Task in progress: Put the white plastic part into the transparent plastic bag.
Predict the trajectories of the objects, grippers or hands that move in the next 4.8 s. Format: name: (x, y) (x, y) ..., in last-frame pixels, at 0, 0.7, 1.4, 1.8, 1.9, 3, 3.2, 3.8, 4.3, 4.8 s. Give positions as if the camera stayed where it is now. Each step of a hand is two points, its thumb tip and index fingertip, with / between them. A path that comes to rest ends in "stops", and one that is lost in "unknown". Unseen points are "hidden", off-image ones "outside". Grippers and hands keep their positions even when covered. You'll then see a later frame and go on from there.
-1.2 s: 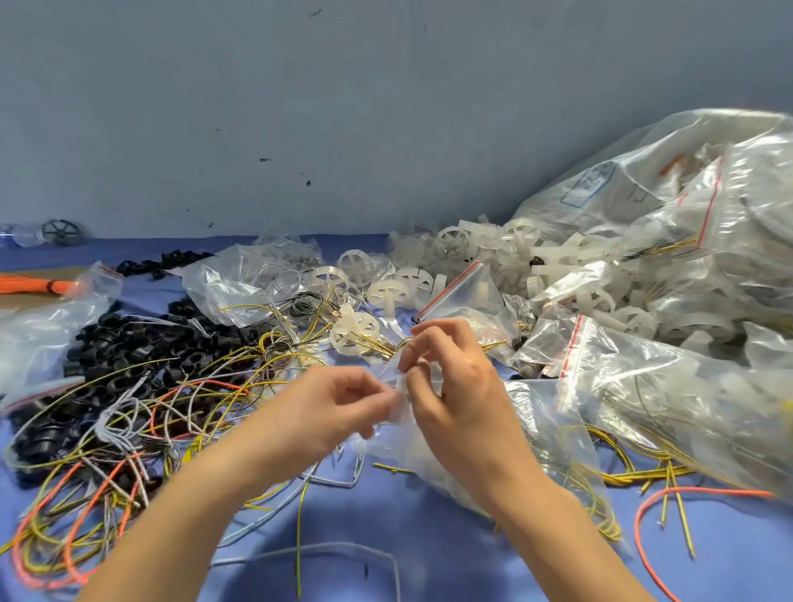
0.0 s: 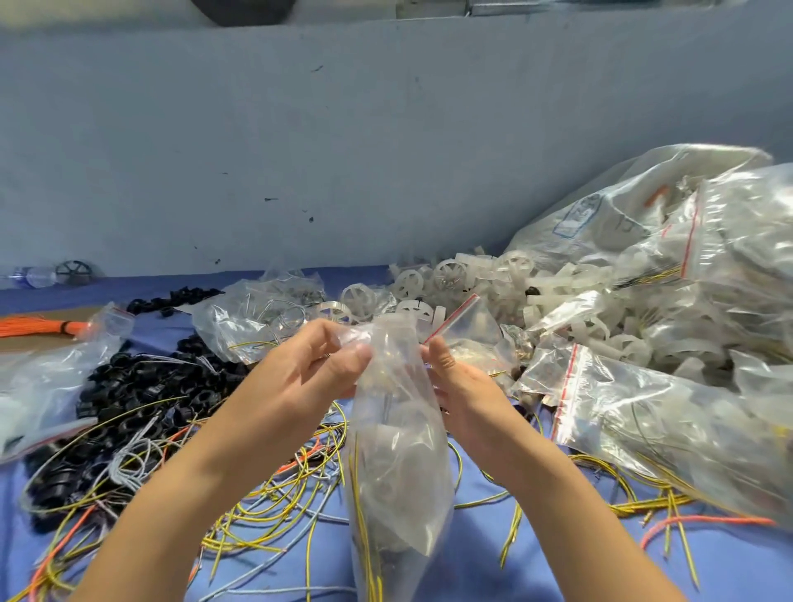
clear zip bag holding white plastic parts and yellow wires: (396, 459) (393, 359) (414, 419) (418, 428) (416, 432) (395, 431) (390, 426) (382, 424) stops
left hand: (369, 349)/(374, 360) (276, 265)/(283, 250) (332, 329)/(347, 315) (362, 327)/(369, 331) (380, 329)/(385, 332) (337, 327)/(335, 335) (321, 326)/(322, 332) (298, 321)/(300, 326) (298, 321)/(302, 324) (345, 312)/(334, 275)
right hand: (429, 340)/(398, 355) (510, 257)/(484, 244) (495, 306)/(475, 302) (420, 315)/(442, 258) (395, 330)/(404, 301) (430, 314)/(430, 318) (477, 320)/(461, 319) (469, 312)/(461, 325) (470, 323)/(462, 316) (455, 319)/(446, 318)

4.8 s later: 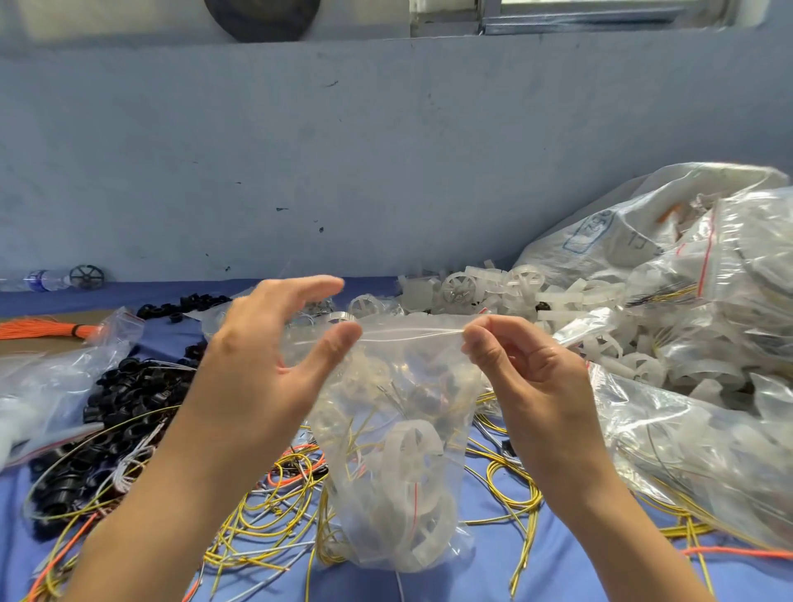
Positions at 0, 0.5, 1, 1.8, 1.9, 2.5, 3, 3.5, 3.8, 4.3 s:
clear zip bag holding white plastic parts and yellow wires: (392, 442) (404, 450) (408, 453) (399, 456) (400, 454) (405, 450) (406, 458) (427, 448) (419, 446) (428, 460)
left hand: (359, 326)/(349, 288) (440, 338)/(434, 344) (443, 333)/(433, 348) (430, 345)/(426, 362) (430, 346)/(426, 359) (411, 338)/(410, 344) (439, 350)/(427, 358) (361, 362)/(357, 375) (341, 336)/(345, 350) (396, 341)/(399, 344)
right hand: (470, 335)/(460, 334) (449, 344)/(442, 345) (442, 343)/(435, 346) (427, 352)/(413, 351) (429, 348)/(414, 354) (441, 342)/(431, 357) (436, 341)/(431, 349) (497, 326)/(489, 339) (505, 325)/(493, 330) (402, 337)/(400, 336)

